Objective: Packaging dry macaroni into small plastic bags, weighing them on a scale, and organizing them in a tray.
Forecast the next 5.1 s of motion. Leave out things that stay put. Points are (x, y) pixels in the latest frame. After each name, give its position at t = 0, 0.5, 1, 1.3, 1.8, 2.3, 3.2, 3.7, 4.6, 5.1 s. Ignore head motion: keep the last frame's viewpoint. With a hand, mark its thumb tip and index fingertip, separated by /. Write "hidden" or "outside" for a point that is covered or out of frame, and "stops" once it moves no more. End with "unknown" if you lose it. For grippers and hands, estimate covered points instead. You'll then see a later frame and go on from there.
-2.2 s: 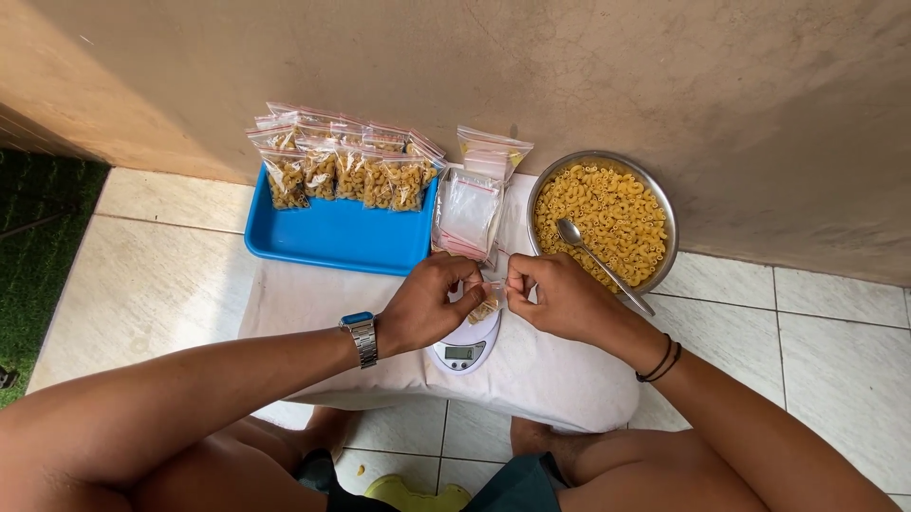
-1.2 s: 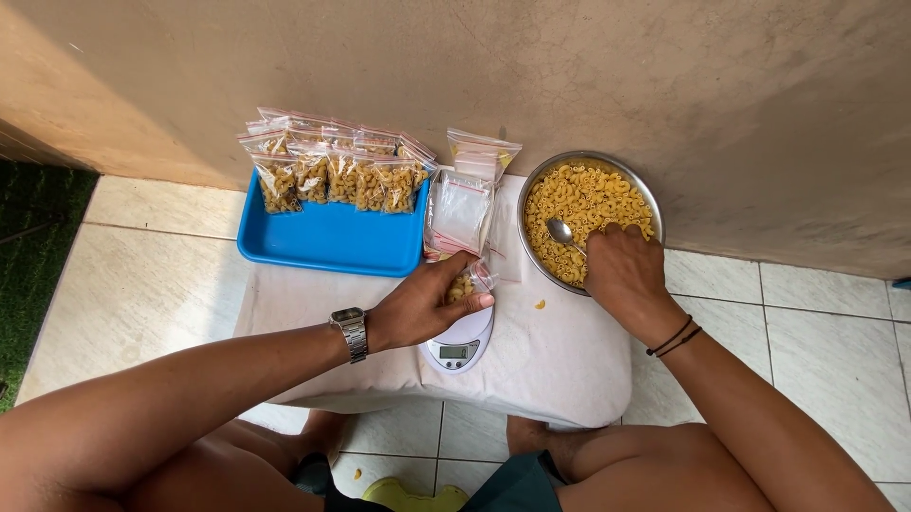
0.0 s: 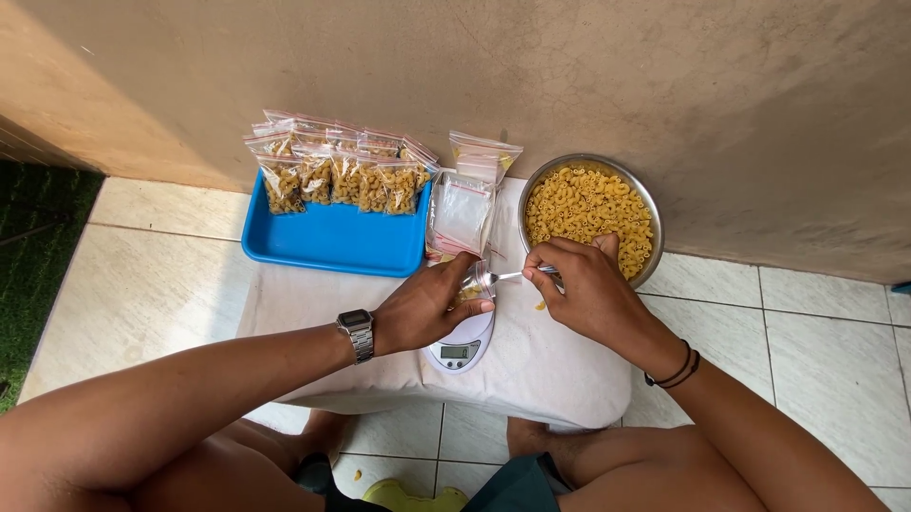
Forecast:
small zip bag of macaroni: (474, 283) (474, 284) (476, 284) (475, 285) (470, 285) (473, 286) (473, 290) (475, 285) (479, 307) (476, 292)
metal spoon: (521, 273) (568, 245) (593, 244) (589, 253) (588, 255) (554, 269) (552, 270) (606, 243) (592, 264) (592, 264)
left hand: (484, 303)/(477, 266) (485, 299)/(477, 268) (473, 268)/(477, 274) (475, 269)/(477, 273) (492, 311)/(478, 269) (487, 310)/(480, 272) (490, 317)/(482, 278) (474, 269)/(479, 277) (488, 279)/(494, 285) (480, 269)/(484, 277)
right hand: (534, 274)/(530, 275) (601, 251)/(589, 251) (627, 279)/(604, 246) (623, 279)/(601, 256) (614, 278)/(609, 279) (596, 266)/(582, 261) (589, 268)/(579, 271) (645, 260)/(621, 244) (502, 295)/(504, 298) (493, 282)/(489, 287)

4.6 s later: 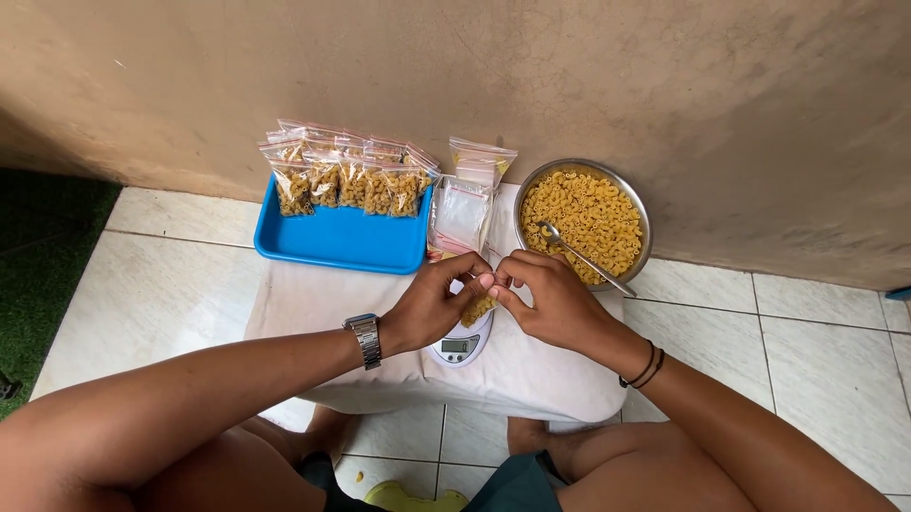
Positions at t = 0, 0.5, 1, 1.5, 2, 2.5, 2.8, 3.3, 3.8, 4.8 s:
small zip bag of macaroni: (478, 304) (476, 290) (474, 284) (468, 304) (464, 307) (466, 305) (466, 305) (464, 307) (469, 282) (474, 280)
left hand: (487, 278)/(493, 284) (479, 268)/(483, 276) (476, 302)/(471, 288) (469, 327)/(466, 288) (441, 315)/(442, 282) (446, 313)/(443, 278) (452, 313)/(446, 283) (436, 309)/(450, 293) (443, 291)/(445, 276) (466, 285)/(466, 298)
right hand: (500, 293)/(502, 296) (491, 280)/(488, 285) (502, 280)/(505, 292) (483, 321)/(483, 307) (484, 311)/(471, 293) (490, 300)/(475, 280) (494, 300)/(478, 281) (500, 314)/(502, 316) (490, 286)/(484, 277) (490, 290)/(500, 291)

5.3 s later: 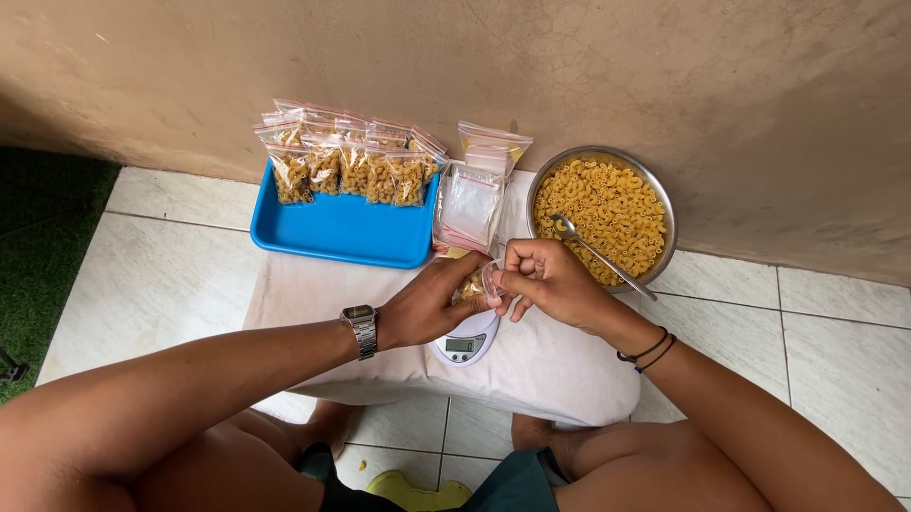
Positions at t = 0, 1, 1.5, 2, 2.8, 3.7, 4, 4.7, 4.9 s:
metal spoon: (601, 256) (601, 256) (591, 244) (583, 232) (532, 263) (552, 257) (623, 221) (586, 234) (610, 252)
left hand: (483, 299)/(489, 276) (485, 300)/(484, 284) (491, 302)/(484, 272) (486, 297)/(479, 265) (480, 299)/(479, 266) (475, 297)/(475, 265) (479, 296)/(476, 269) (476, 275)/(486, 283) (476, 276)/(486, 283)
right hand: (494, 280)/(508, 290) (543, 284)/(522, 274) (617, 268)/(610, 254) (606, 232)/(597, 232) (548, 265)/(540, 263) (575, 256)/(569, 266) (659, 237)/(638, 230) (597, 264)/(591, 268) (531, 295)/(526, 293)

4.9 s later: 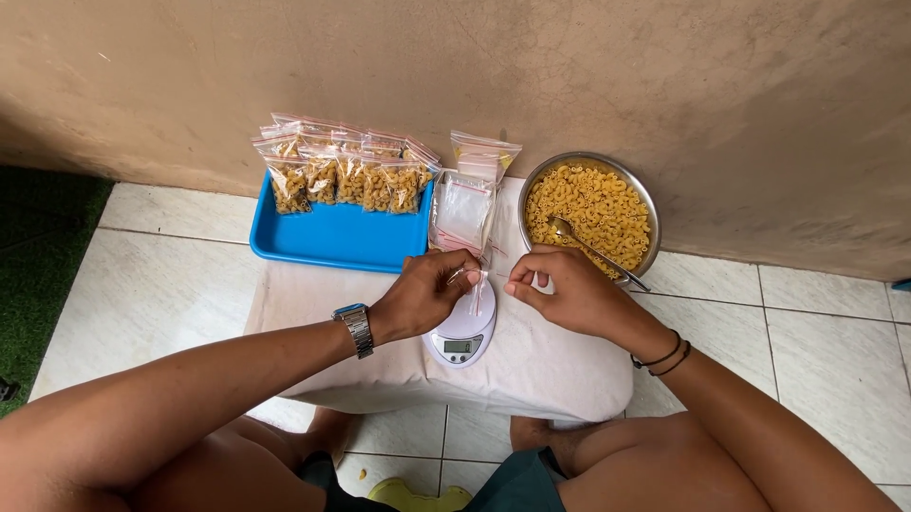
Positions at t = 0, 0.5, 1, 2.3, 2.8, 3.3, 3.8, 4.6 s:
small zip bag of macaroni: (471, 286) (470, 284) (463, 281) (459, 296) (459, 295) (476, 276) (406, 237) (317, 174)
left hand: (469, 277)/(479, 284) (476, 282)/(476, 270) (457, 299)/(450, 289) (442, 300)/(446, 279) (435, 299)/(437, 284) (451, 288)/(462, 277) (415, 260)/(410, 248) (339, 257)/(333, 240)
right hand: (522, 293)/(517, 291) (495, 284)/(504, 294) (499, 272)/(497, 268) (488, 295)/(475, 271) (487, 296)/(474, 273) (477, 288)/(480, 257) (401, 234)/(406, 196) (323, 180)/(325, 181)

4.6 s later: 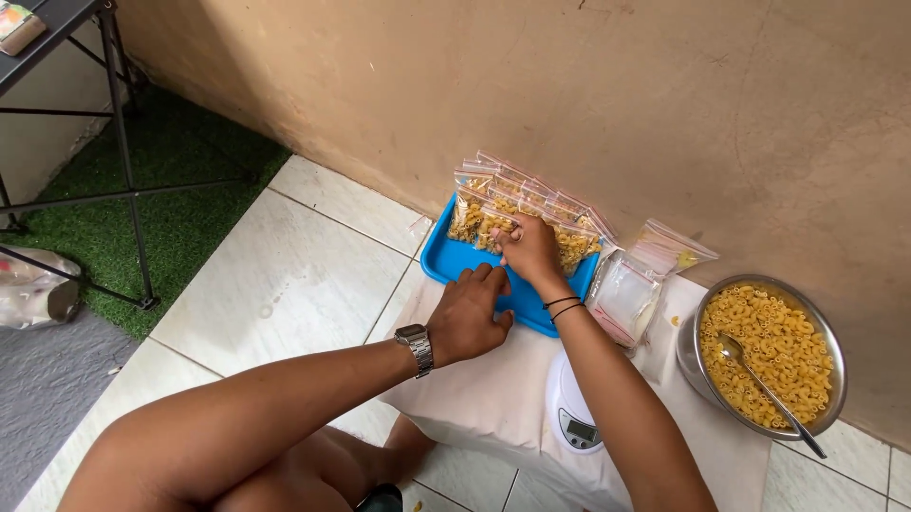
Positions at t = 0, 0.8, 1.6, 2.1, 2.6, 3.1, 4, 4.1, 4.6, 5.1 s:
small empty clear zip bag: hidden hidden hidden hidden hidden (610, 291) (629, 300) (651, 301) (723, 339) (723, 354)
left hand: (505, 316)/(504, 298) (507, 320)/(509, 313) (508, 319)/(507, 318) (505, 324)/(505, 323) (508, 323)/(508, 324) (525, 334)/(527, 336) (554, 364)/(565, 329) (591, 355)/(596, 295) (761, 369)/(738, 302) (755, 385)/(735, 316)
right hand: (496, 233)/(496, 234) (483, 257)/(477, 241) (477, 262)/(474, 256) (472, 262)/(464, 250) (482, 260)/(477, 253) (622, 322)/(625, 314) (649, 316)/(654, 324) (667, 318)/(673, 324) (732, 350)/(743, 352) (740, 354)/(750, 368)

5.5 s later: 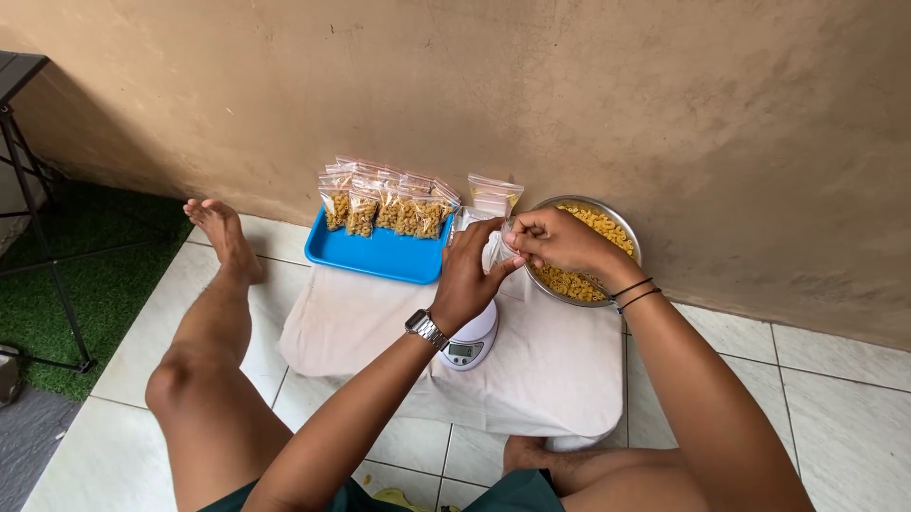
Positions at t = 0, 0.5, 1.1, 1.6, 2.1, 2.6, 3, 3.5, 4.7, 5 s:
metal spoon: (615, 302) (615, 302) hidden hidden hidden hidden hidden hidden (583, 263) (594, 290)
left hand: (522, 260)/(504, 217) (515, 264)/(502, 218) (519, 265)/(504, 220) (510, 270)/(499, 228) (515, 270)/(501, 230) (515, 270)/(502, 224) (516, 271)/(514, 229) (514, 275)/(515, 240) (508, 271)/(505, 242) (507, 271)/(506, 242)
right hand: (511, 242)/(514, 252) (504, 239)/(507, 252) (515, 242)/(510, 247) (510, 257)/(507, 239) (519, 249)/(500, 245) (506, 251)/(501, 242) (518, 258)/(504, 254) (516, 265)/(514, 267) (614, 250)/(596, 252) (620, 267)/(611, 272)

